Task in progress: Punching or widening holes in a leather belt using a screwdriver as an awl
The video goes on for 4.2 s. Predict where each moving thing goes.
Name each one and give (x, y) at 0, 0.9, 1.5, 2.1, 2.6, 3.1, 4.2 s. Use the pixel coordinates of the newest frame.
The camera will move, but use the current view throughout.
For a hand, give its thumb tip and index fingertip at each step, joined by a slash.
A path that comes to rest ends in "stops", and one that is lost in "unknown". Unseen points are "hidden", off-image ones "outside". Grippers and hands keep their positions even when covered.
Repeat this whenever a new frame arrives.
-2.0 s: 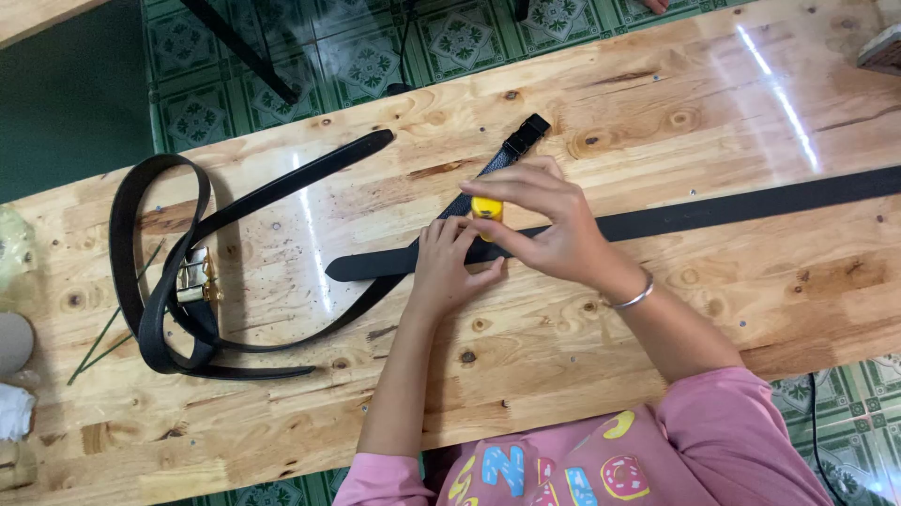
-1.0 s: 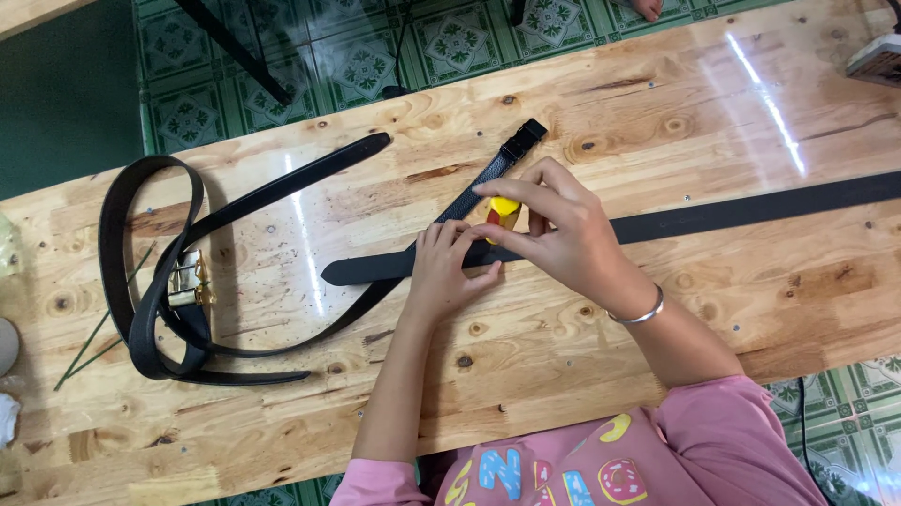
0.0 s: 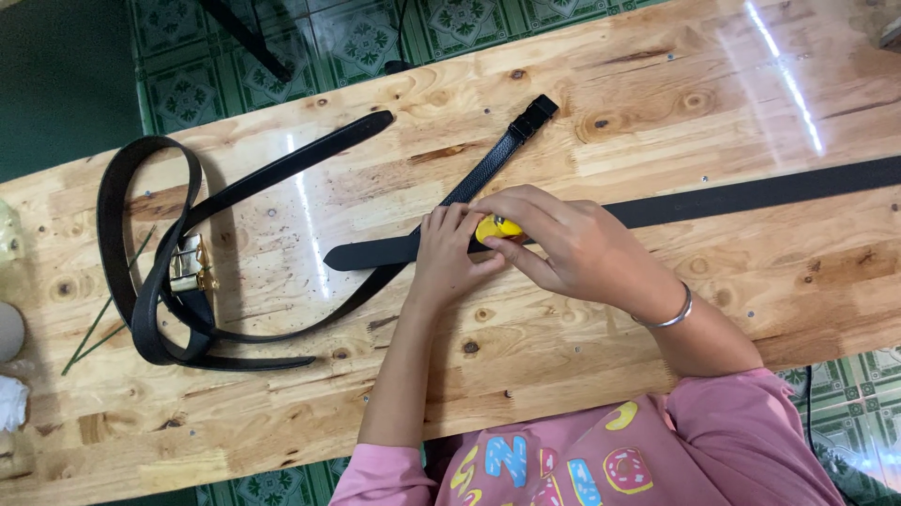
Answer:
yellow and red screwdriver: (497, 229) (491, 240) (485, 231) (519, 206) (498, 230) (495, 221) (483, 221)
long matte black belt with silver buckle: (664, 208) (674, 208) (685, 207) (693, 203) (689, 200) stops
left hand: (500, 258)/(485, 220) (501, 256)/(482, 234) (513, 260)/(483, 219) (386, 205)/(428, 215) (396, 201)/(429, 230) (500, 235)/(484, 210) (499, 237)/(489, 221)
right hand: (493, 241)/(479, 205) (484, 249)/(471, 223) (454, 242)/(458, 209) (491, 219)/(508, 175) (475, 251)/(473, 219) (473, 242)/(467, 202) (460, 239)/(460, 197)

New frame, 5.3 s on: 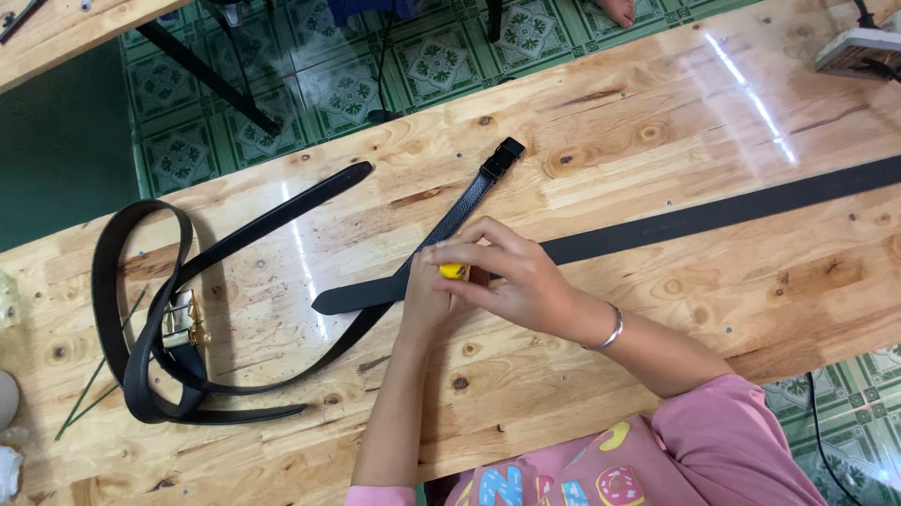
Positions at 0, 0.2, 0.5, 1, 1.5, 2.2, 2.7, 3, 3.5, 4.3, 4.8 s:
yellow and red screwdriver: (453, 271) (459, 261) (461, 253) (469, 258) (459, 248) (456, 268) (468, 264) (460, 259) (459, 264) (461, 261) (474, 247)
left hand: (467, 275)/(465, 262) (465, 276)/(462, 264) (462, 271)/(465, 260) (463, 269)/(460, 266) (461, 267)/(463, 260) (471, 277)/(468, 259) (469, 273)/(463, 262) (469, 272)/(467, 257) (469, 271)/(465, 256) (480, 273)/(470, 254) (498, 289)/(466, 253)
right hand: (431, 281)/(422, 255) (442, 275)/(429, 245) (447, 267)/(428, 239) (448, 265)/(442, 242) (454, 262)/(431, 229) (433, 283)/(425, 244) (445, 274)/(439, 251) (443, 273)/(436, 241) (446, 281)/(435, 248) (442, 278)/(435, 240) (463, 275)/(453, 219)

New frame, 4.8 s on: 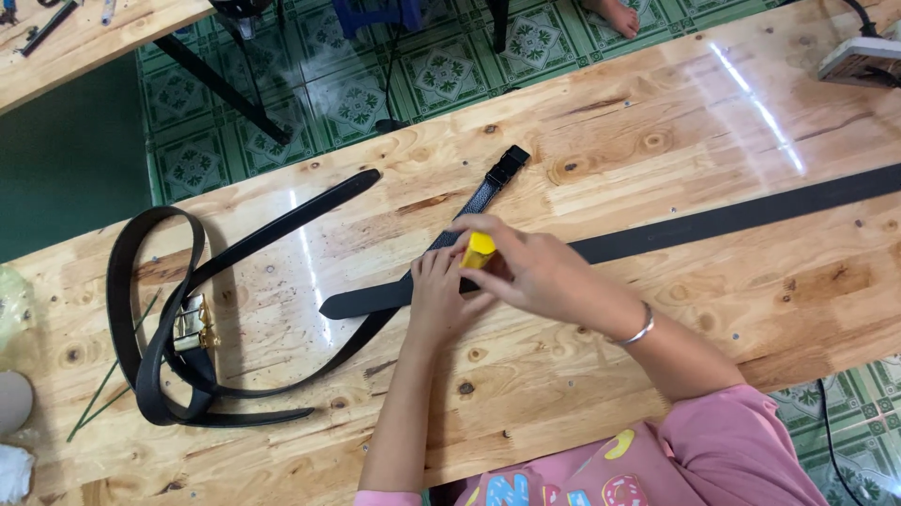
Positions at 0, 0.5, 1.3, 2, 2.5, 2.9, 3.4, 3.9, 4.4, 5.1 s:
yellow and red screwdriver: (477, 252) (531, 257) (529, 249) (551, 242) (550, 236) (500, 252) (507, 246) (495, 255) (472, 278) (473, 278)
long matte black belt with silver buckle: (656, 233) (677, 229) (664, 231) (689, 226) (692, 226) (665, 236) (653, 240) (645, 240) stops
left hand: (502, 294)/(470, 258) (505, 290)/(480, 261) (503, 285)/(482, 259) (505, 286)/(481, 260) (504, 286)/(482, 260) (504, 290)/(481, 264) (504, 291)/(479, 265) (496, 291)/(476, 262) (482, 295)/(470, 268) (481, 296)/(469, 268)
right hand: (467, 279)/(457, 224) (540, 272)/(513, 240) (531, 266)/(507, 217) (554, 259)/(531, 205) (552, 252)/(530, 194) (501, 277)/(486, 239) (501, 269)/(496, 232) (488, 279)/(483, 242) (472, 297)/(466, 264) (469, 298)/(462, 267)

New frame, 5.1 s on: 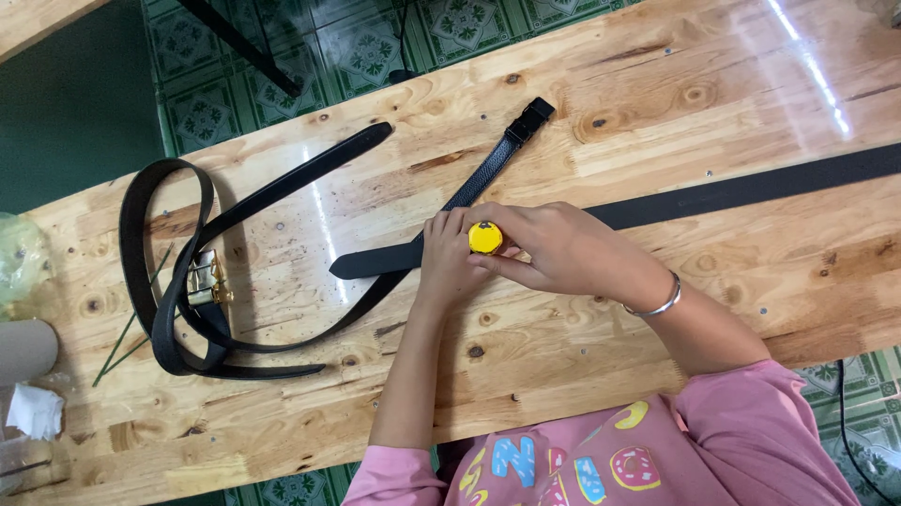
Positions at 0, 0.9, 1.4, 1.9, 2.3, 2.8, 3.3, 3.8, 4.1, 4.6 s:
yellow and red screwdriver: (486, 239) (516, 254) (574, 228) (605, 219) (594, 221) (570, 238) (563, 217) (588, 190) (870, 161) (866, 159)
long matte black belt with silver buckle: (672, 204) (680, 202) (735, 193) (773, 184) (757, 188) (711, 195) (714, 195) (728, 196) (759, 188) (752, 191)
left hand: (493, 258)/(482, 230) (506, 262)/(488, 224) (519, 253)/(494, 223) (517, 250)/(497, 224) (518, 250)/(496, 224) (516, 251)/(497, 222) (518, 253)/(494, 228) (523, 255)/(496, 228) (490, 234)/(502, 221) (486, 233)/(504, 222)
right hand: (481, 260)/(475, 227) (512, 276)/(489, 245) (574, 247)/(547, 232) (603, 238)/(578, 226) (593, 241)/(566, 227) (570, 256)/(543, 241) (550, 239)/(537, 217) (554, 196)/(567, 168) outside outside

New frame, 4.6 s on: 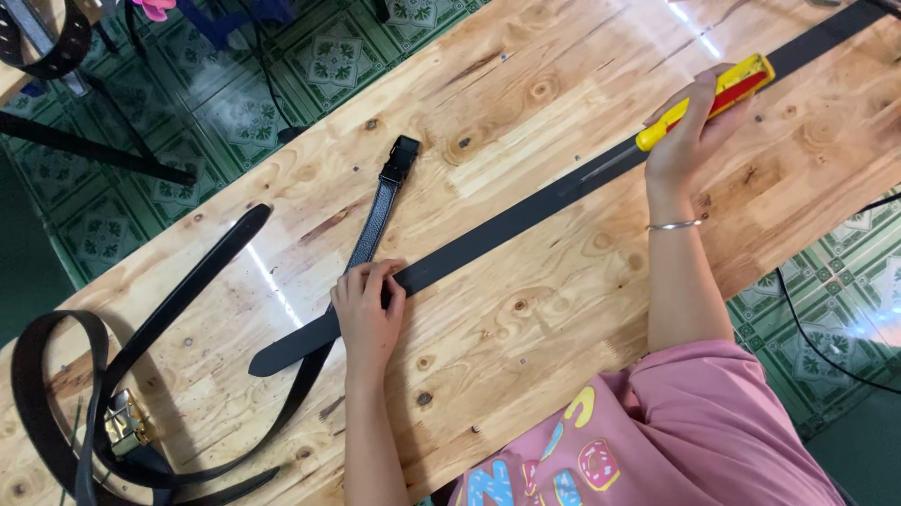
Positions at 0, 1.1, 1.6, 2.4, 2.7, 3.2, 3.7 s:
yellow and red screwdriver: (687, 112) (698, 97) (711, 100) (655, 124) (593, 147) (555, 171) (575, 159)
long matte black belt with silver buckle: (608, 167) (606, 167) (602, 167) (591, 174) (555, 195) (632, 149) (645, 139)
right hand: (710, 81)/(706, 76) (707, 71)/(720, 53) (727, 69)/(754, 53) (634, 105)/(658, 85) (551, 169)/(566, 167) (523, 208)/(535, 178) (543, 189)/(554, 171)

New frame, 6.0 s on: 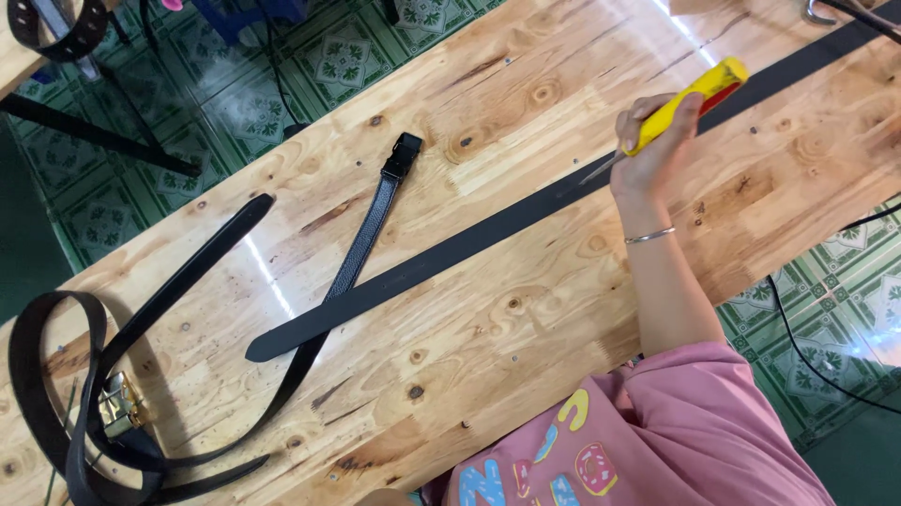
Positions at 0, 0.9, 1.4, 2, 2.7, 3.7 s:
yellow and red screwdriver: (669, 117) (651, 124) (591, 150) (572, 155) (713, 102) (757, 109)
long matte black belt with silver buckle: (591, 177) (569, 193) (533, 223) (490, 252) stops
left hand: outside (470, 280)/(447, 245) (468, 289)/(446, 254) (472, 285)/(453, 258) stops
right hand: (701, 98)/(647, 118) (676, 110)/(618, 136) (618, 122)/(568, 154) (601, 135)/(560, 141) (728, 91)/(695, 98) (782, 91)/(749, 96)

